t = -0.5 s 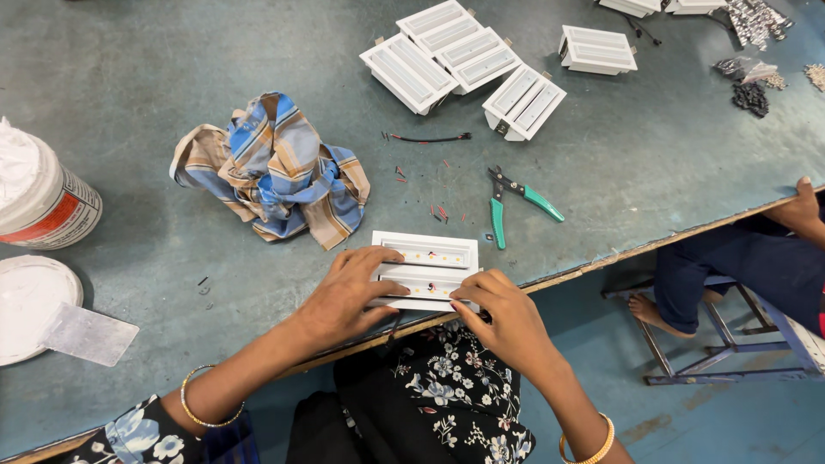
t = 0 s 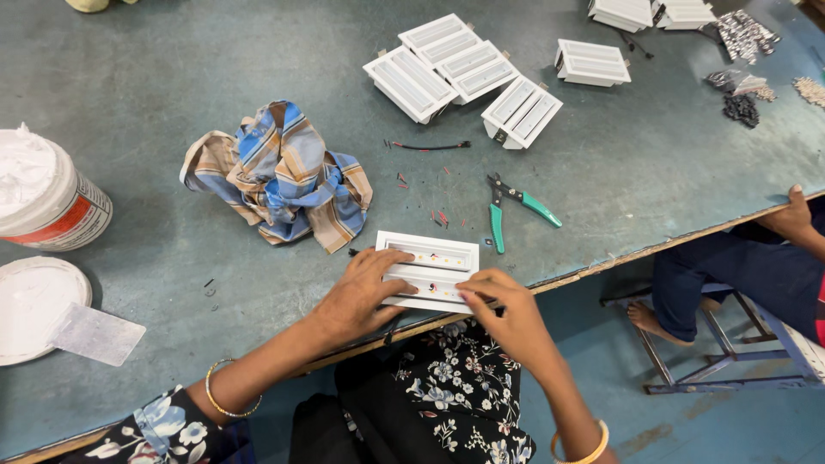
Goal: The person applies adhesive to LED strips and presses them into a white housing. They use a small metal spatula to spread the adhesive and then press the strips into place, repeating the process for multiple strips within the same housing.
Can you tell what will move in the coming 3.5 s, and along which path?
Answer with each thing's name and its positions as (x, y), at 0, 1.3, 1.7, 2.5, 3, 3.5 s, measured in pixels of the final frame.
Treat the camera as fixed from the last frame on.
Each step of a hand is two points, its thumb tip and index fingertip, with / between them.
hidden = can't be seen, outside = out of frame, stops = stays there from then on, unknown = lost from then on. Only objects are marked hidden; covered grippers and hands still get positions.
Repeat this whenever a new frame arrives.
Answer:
white LED light housing with attached wires: (425, 272) (411, 303) (415, 306) stops
left hand: (402, 313)/(413, 288) (389, 346)/(402, 324) (403, 328)/(404, 322) (407, 330)/(406, 324) (411, 330)/(411, 324) (414, 330)/(414, 323)
right hand: (466, 296)/(463, 287) (420, 350)/(412, 351) (423, 351)/(412, 355) (426, 345)/(414, 346) (423, 338)/(414, 349) (427, 349)/(419, 343)

